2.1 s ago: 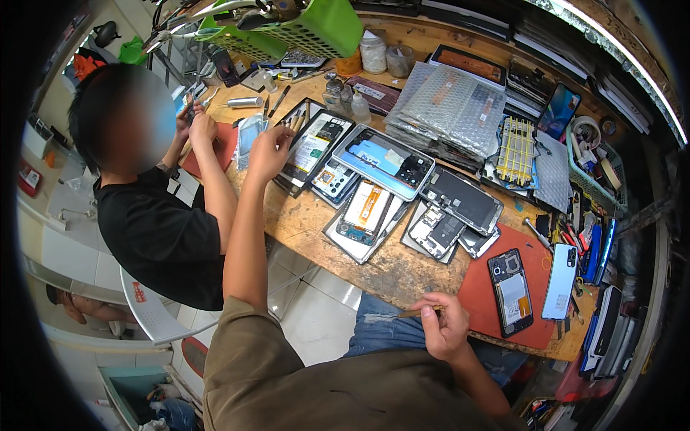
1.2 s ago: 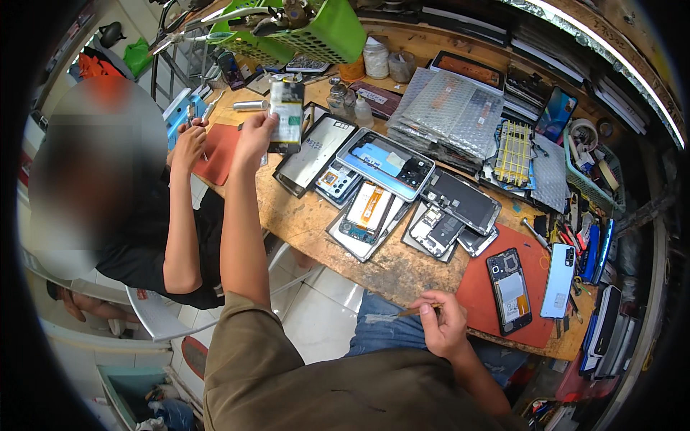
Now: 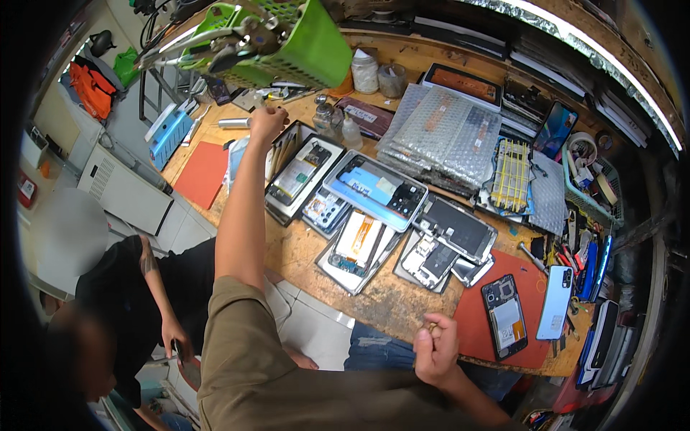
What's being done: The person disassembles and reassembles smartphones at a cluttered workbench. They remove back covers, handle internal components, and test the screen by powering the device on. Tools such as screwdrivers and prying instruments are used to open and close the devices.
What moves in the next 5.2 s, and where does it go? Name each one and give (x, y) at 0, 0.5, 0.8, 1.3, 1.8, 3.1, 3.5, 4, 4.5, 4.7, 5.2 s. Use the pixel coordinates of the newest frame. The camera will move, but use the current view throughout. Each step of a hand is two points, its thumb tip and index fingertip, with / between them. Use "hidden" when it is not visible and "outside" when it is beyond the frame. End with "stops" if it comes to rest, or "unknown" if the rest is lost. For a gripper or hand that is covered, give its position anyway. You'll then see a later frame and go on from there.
brass precision screwdriver: (431, 329) (425, 329) (421, 330) (415, 330) (475, 323) hidden hidden hidden hidden hidden (573, 323)
tray of tiny screws: (295, 78) (297, 77) (298, 76) (267, 97) (366, 323) (537, 283) stops
backless black Samsung phone: (505, 316) (505, 316) (505, 316) (505, 316) (505, 316) (562, 272) (562, 281) stops
iPhone body with black battery: (428, 260) (428, 260) (428, 260) (428, 260) (428, 260) (428, 260) (428, 260) (435, 257) (439, 313) (451, 359) (474, 336)
cracked black phone screen: (456, 227) (456, 227) (456, 227) (456, 227) (456, 227) (456, 227) (456, 227) (456, 227) (456, 220) (455, 223) (502, 321)
left hand: (285, 109)/(287, 117) (296, 86)/(291, 85) (284, 87)/(281, 89) (256, 110)/(259, 115) (326, 348)/(325, 327) (485, 308)/(487, 306) (425, 273)/(414, 238) (431, 276)/(422, 221) (399, 333)/(426, 286) (412, 362)/(450, 334) (417, 330)/(423, 315)
right hand: (414, 334)/(419, 317) (391, 343)/(397, 318) (391, 342)/(397, 319) (401, 330)/(402, 308) (459, 333)/(469, 314) (551, 289)/(575, 274) (489, 334)/(483, 318) (571, 265)/(571, 249) (472, 231)/(492, 225) (471, 227)/(492, 210) (524, 332)/(524, 322)

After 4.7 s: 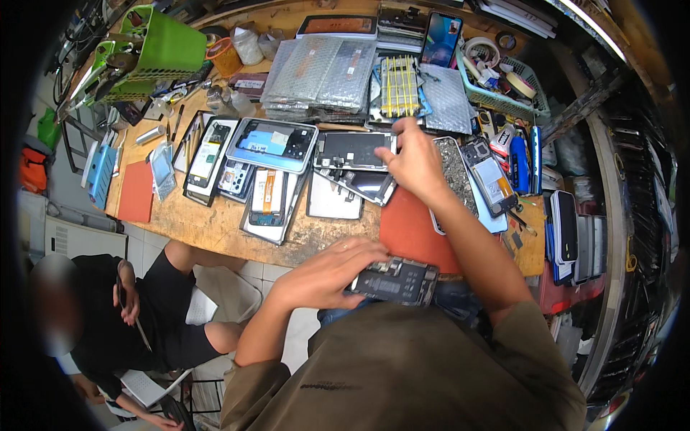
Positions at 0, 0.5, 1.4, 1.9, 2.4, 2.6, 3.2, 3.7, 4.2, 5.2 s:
iPhone body with black battery: (394, 281) (410, 253) (411, 254) (410, 257) (414, 262) (413, 261) stops
cracked black phone screen: (355, 151) (427, 229) (415, 232) (412, 233) (412, 238) (412, 239) (413, 236) (411, 238) (413, 236) (418, 233)
left hand: (361, 296)/(385, 257) (350, 262)/(349, 245) (392, 267)/(400, 245) (391, 269)/(398, 247) (385, 277)/(394, 254) (381, 276)/(384, 253) (382, 273)/(381, 250) (384, 274)/(383, 251) (377, 268)/(383, 248) (394, 275)/(401, 253)
right hand: (377, 151)/(394, 130) (463, 237)/(459, 227) (446, 246)/(444, 237) (447, 248)/(445, 239) (442, 257)/(441, 242) (442, 257)/(442, 244) (443, 252)/(441, 241) (441, 256)/(441, 244) (443, 252)/(442, 240) (444, 248)/(446, 234)

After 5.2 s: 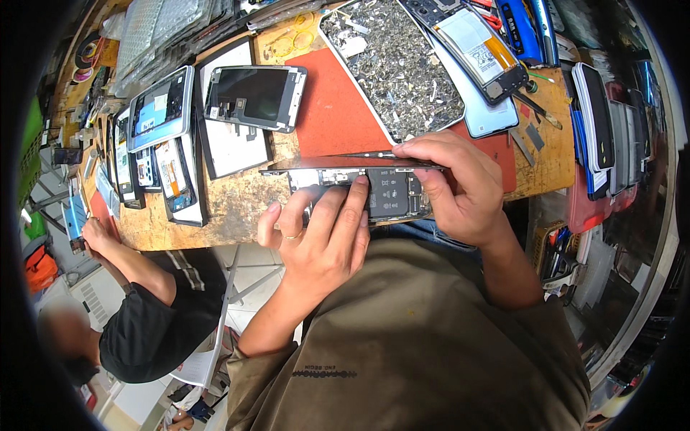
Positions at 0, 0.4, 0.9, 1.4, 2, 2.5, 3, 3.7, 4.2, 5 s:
iPhone body with black battery: (364, 194) (357, 201) (355, 196) (392, 198) (474, 123) (327, 110) (211, 162) (114, 182) (106, 191) hidden
cracked black phone screen: (354, 164) (349, 171) (354, 192) (391, 195) (471, 122) (325, 107) (209, 160) (112, 181) (105, 189) hidden
silver-edged phone display panel: (254, 98) (254, 98) (254, 98) (278, 100) (327, 149) (328, 158) (328, 158) (328, 158) (328, 158) (316, 185)
flat white tray with black rim: (233, 131) (233, 131) (233, 131) (233, 131) (233, 131) (253, 137) (220, 213) (121, 200) hidden hidden
left hand: (354, 216)/(355, 185) (339, 237)/(336, 208) (334, 235)/(310, 145) (271, 127)/(287, 49) (312, 148)/(317, 104) (238, 169)/(231, 162) (245, 221)/(204, 203) (122, 198)/(115, 203) (101, 195)/(98, 193) (246, 131)/(257, 121)
right hand: (416, 167)/(409, 148) (419, 181)/(414, 162) (412, 222)/(401, 164) (416, 231)/(416, 180) (475, 183)/(493, 120) (349, 153)/(358, 91) (234, 190)/(219, 135) (258, 240)/(232, 211) (403, 213)/(406, 198) (383, 207)/(403, 165)

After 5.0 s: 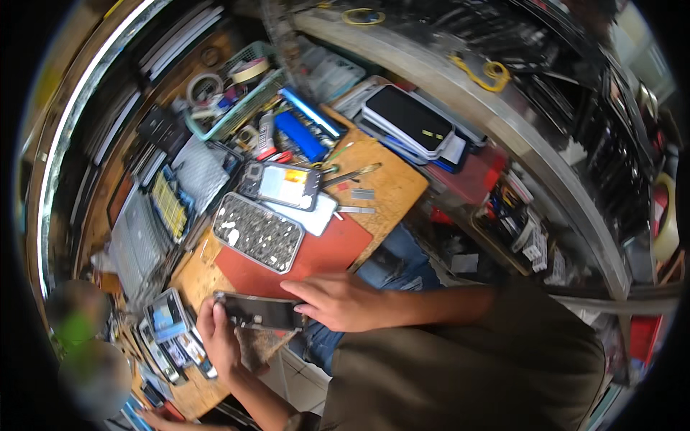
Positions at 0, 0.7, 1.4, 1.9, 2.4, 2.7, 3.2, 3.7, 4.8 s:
silver-edged phone display panel: (260, 312) (184, 332) (270, 318) (268, 320) (267, 316) (267, 316) hidden hidden hidden
white box tray with black lining: (408, 121) (389, 133) (283, 310) (274, 316) (272, 314) (272, 314) hidden hidden hidden
colourful screen box lid: hidden hidden (375, 139) (401, 121) (300, 342) (286, 368) (258, 321) (251, 333) hidden
left hand: (218, 303)/(222, 296) (184, 356)/(181, 342) (230, 332)/(226, 322) (239, 328)/(220, 319) (300, 363)/(280, 335) (282, 355)/(276, 340) (240, 325)/(238, 316) (221, 328)/(227, 311) (300, 241)/(310, 236)
right hand: (298, 304)/(284, 278) (398, 199)/(408, 193) (330, 301)/(325, 295) (433, 152)/(437, 145) (381, 293)/(372, 274) (355, 359)/(307, 337) (311, 329)/(267, 304) (318, 329)/(278, 317) unknown

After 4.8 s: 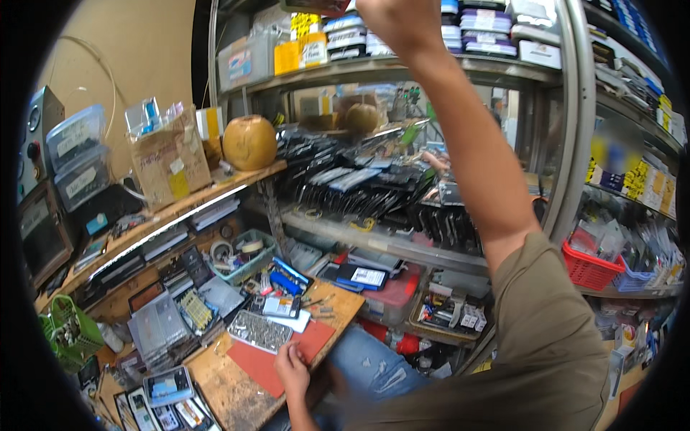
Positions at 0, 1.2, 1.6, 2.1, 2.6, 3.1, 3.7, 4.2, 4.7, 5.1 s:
tray of tiny screws: (260, 331) (260, 331) (261, 335) (253, 360) (241, 372) (241, 372) (241, 372) (241, 372) (241, 378) (242, 382)
backless black Samsung phone: (278, 306) (278, 306) (278, 306) (278, 306) (278, 306) (269, 291) (234, 304) (263, 338) (288, 357) (288, 357)
metal tweezers: (323, 316) (323, 316) (323, 316) (323, 316) (323, 316) (323, 316) (323, 316) (323, 316) (323, 316) (299, 310)
left hand: (290, 345)/(297, 344) (295, 387)/(295, 381) (245, 409)/(245, 407) (216, 366)/(218, 366) (215, 411)/(212, 409) (222, 402)/(221, 398) (213, 329)/(210, 320) (224, 367)/(220, 364) (257, 394)/(245, 391) (238, 395)/(235, 396)

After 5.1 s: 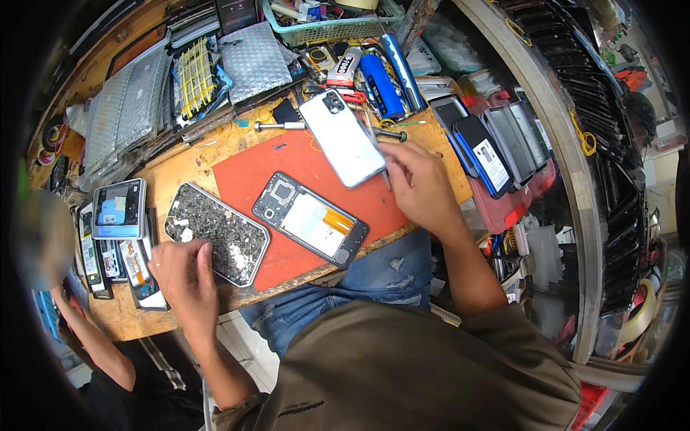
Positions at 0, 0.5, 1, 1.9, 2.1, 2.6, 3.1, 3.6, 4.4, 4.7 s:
brass precision screwdriver: (386, 133) (339, 116) (388, 150) (372, 165) (376, 166) (276, 233) (261, 227) (263, 233) (249, 241) (251, 240)
light blue phone back cover: (343, 138) (277, 145) stops
metal tweezers: (377, 151) (340, 161) stops
left hand: (205, 249)/(199, 252) (197, 257)/(196, 255) (246, 239)/(234, 237) (235, 270)/(231, 252) (242, 276)/(238, 260) (257, 280)/(248, 258) (236, 275)/(231, 261) (245, 283)/(240, 265) (234, 284)/(226, 264) (233, 294)/(228, 275)
right hand: (388, 164)/(381, 146) (354, 101)/(348, 97) (373, 149)/(371, 149) (374, 159)/(369, 144) (378, 159)/(374, 146) (281, 227)/(270, 215) (260, 224)/(245, 215) (264, 227)/(247, 222) (250, 236)/(234, 232) (249, 234)/(232, 227)

